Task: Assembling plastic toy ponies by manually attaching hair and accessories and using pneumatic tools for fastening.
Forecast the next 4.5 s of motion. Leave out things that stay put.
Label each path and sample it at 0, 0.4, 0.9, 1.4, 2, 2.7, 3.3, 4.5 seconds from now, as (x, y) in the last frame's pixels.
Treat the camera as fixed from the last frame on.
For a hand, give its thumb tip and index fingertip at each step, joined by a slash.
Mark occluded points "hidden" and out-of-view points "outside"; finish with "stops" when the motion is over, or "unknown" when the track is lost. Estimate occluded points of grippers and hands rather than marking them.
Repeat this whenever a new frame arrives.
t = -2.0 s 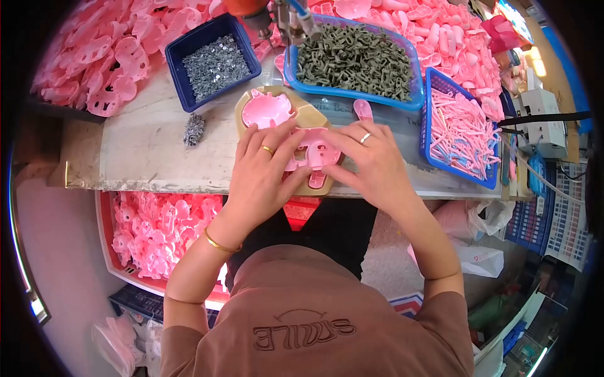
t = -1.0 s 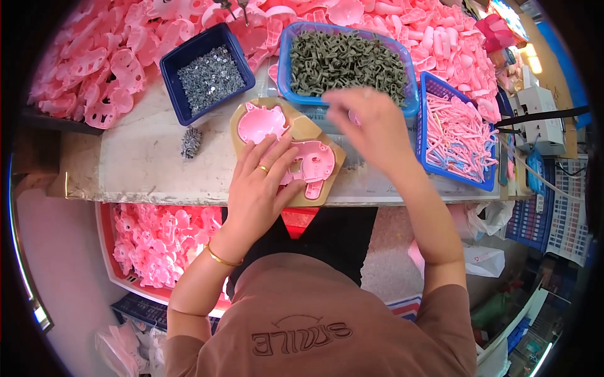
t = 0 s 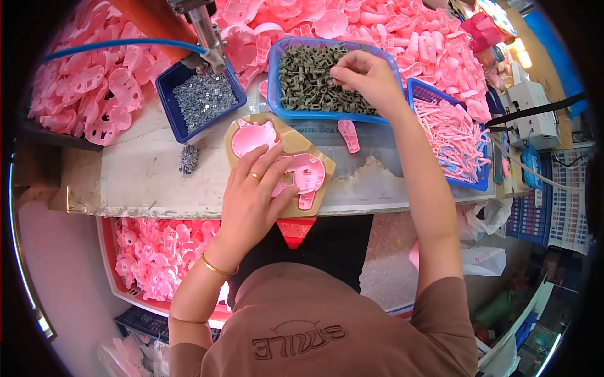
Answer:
small olive green plastic clip: (335, 75) (332, 89) (291, 147) (306, 166) (308, 163) (302, 175) (268, 174) hidden
thin pink linkage rod: hidden hidden hidden (437, 120) (366, 147) (320, 173) (285, 177) (290, 175)
left hand: (292, 189)/(287, 162) (308, 150)/(301, 129) (281, 146)/(281, 145) (295, 162)/(298, 159) (296, 153)/(303, 155) (296, 162)/(304, 158) (235, 158)/(238, 150) (278, 203)/(271, 179)
right hand: (333, 73)/(334, 72) (319, 103)/(330, 80) (376, 135)/(376, 124) (432, 118)/(432, 116) (376, 145)/(380, 137) (327, 174)/(323, 161) (284, 183)/(280, 171) (305, 175)/(310, 169)

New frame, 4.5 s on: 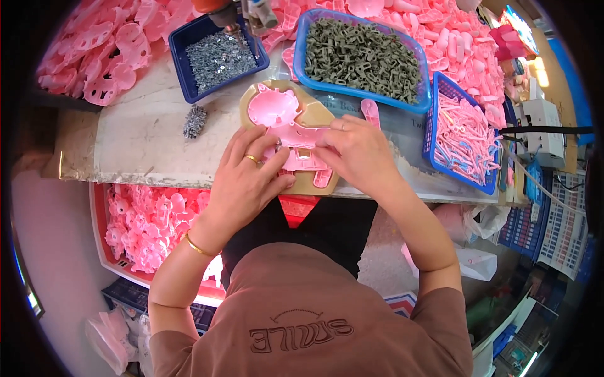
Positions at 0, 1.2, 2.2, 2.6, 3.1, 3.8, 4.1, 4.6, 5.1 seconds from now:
orange electric screwdriver: (215, 8) (114, 24) outside (293, 5) (309, 22) (387, 52) (390, 61) (332, 31) hidden
black pneumatic screwdriver with blue hose: (261, 11) (261, 11) hidden hidden hidden hidden hidden hidden outside
thin pink linkage rod: (304, 151) (321, 149) stops
left hand: (289, 178)/(285, 153) (232, 74)/(233, 74) (279, 141)/(263, 137) (291, 150)/(273, 146) (303, 162)/(286, 155) (312, 167)/(307, 145) (313, 167)/(306, 149) (315, 166)/(307, 143) (300, 173)/(301, 152)

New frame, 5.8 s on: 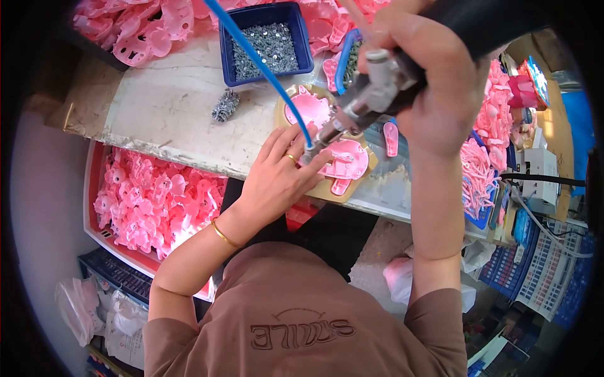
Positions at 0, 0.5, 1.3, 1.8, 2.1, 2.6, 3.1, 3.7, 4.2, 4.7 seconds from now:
black pneumatic screwdriver with blue hose: (411, 66) (449, 27) (381, 11) stops
thin pink linkage rod: (341, 158) (327, 159) hidden hidden hidden hidden hidden hidden hidden hidden
pink pony leg piece: hidden hidden (440, 74) (359, 170) (333, 183) (315, 179) (309, 174) (333, 164) (315, 159) (310, 165)
pink pony leg piece: hidden hidden hidden hidden hidden hidden (460, 77) (394, 144) hidden hidden
left hand: (316, 178)/(326, 153) (302, 179)/(309, 166) (202, 202)/(204, 166) (346, 175)/(369, 153) (326, 186)/(340, 174) (309, 184)/(322, 171) (306, 181)/(317, 165) (331, 176)/(336, 160) (301, 212)/(315, 204) (200, 37)/(191, 28)

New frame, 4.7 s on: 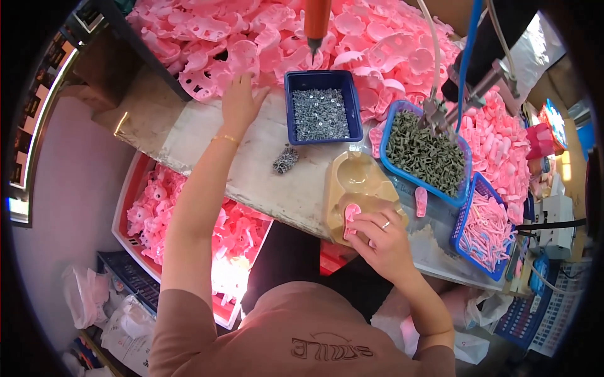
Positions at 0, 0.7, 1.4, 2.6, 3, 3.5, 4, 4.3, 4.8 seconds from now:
pink pony body shell: (231, 68) (320, 219) (363, 198) stops
small olive green plastic clip: hidden hidden hidden (425, 159) (391, 201) (390, 220) (387, 213) (386, 209) (387, 205)
thin pink linkage rod: hidden hidden hidden hidden hidden hidden (493, 203) (486, 206) (404, 214)
pink pony leg piece: (352, 219) hidden hidden hidden hidden hidden hidden (348, 231) (348, 231)
left hand: (261, 86)/(253, 75) (290, 249)/(305, 248) (350, 228)/(363, 209) (364, 230)/(377, 198) (386, 216)/(397, 186) (388, 226)/(393, 217) (385, 212)/(387, 206) (384, 198)/(383, 202) (383, 193)/(383, 199)
right hand: (351, 237)/(355, 226) (374, 244)/(377, 225) (383, 233)/(391, 206) (429, 159)/(426, 152) (405, 205)/(404, 197) (466, 192)/(470, 192) (493, 200)/(490, 202) (491, 201)/(493, 205) (406, 222)/(410, 226)

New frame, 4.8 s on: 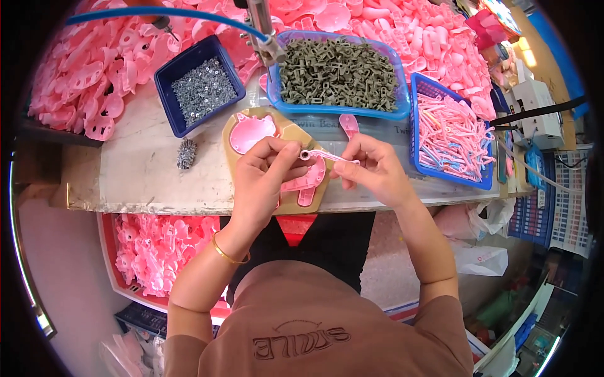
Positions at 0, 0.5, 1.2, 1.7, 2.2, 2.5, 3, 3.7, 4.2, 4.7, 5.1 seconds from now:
orange electric screwdriver: (149, 9) (149, 9) (149, 9) (149, 9) (149, 9) (149, 9) (149, 9) (149, 9) (134, 54) (213, 20) (228, 21)
small olive green plastic clip: (303, 155) (308, 173) (277, 169) (267, 169) (269, 171) hidden hidden hidden (268, 171) stops
thin pink linkage rod: (330, 156) (332, 168) (290, 175) (277, 172) (278, 174) (282, 174) (290, 173) stops
left hand: (291, 144)/(298, 150) (301, 158)/(306, 160) (241, 147)/(244, 137) (257, 191)/(260, 174) (257, 191)/(260, 171) (265, 197)/(264, 178) (270, 202)/(269, 177) (275, 202)/(272, 178) (211, 147)/(206, 137) (208, 109)/(203, 108) (215, 108)/(208, 109)
right hand: (335, 165)/(344, 167) (336, 178)/(340, 169) (291, 176)/(287, 166) (278, 172)/(275, 163) (283, 173)/(274, 163) (279, 171)/(275, 163) (306, 171)/(311, 162) (313, 174)/(317, 168) (84, 71)/(100, 22) (143, 52)/(159, 19) (166, 59)/(179, 49)

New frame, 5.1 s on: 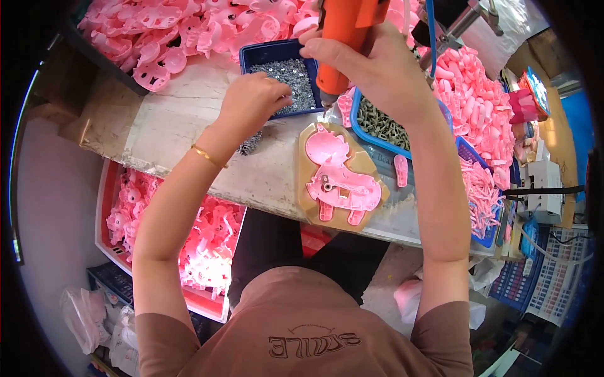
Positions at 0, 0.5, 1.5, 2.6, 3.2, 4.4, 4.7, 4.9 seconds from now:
pink pony body shell: (338, 176) (338, 176) (338, 176) (338, 176) (338, 176) (338, 176) (338, 176) (351, 183)
orange electric screwdriver: (344, 36) (390, 66) (431, 90) (415, 101) (227, 32) stops
black pneumatic screwdriver with blue hose: (458, 24) hidden hidden hidden hidden (422, 123) (441, 86) (442, 75)
left hand: (286, 106)/(279, 104) (335, 168)/(332, 157) (348, 193)/(349, 183) (345, 206)/(348, 191) (336, 210)/(343, 187) (335, 210)/(342, 187) (328, 208)/(333, 191) (319, 217)/(323, 205)
right hand: (306, 46)/(314, 43) (329, 90)/(327, 63) (373, 123)/(362, 91) (374, 136)/(375, 115) unknown

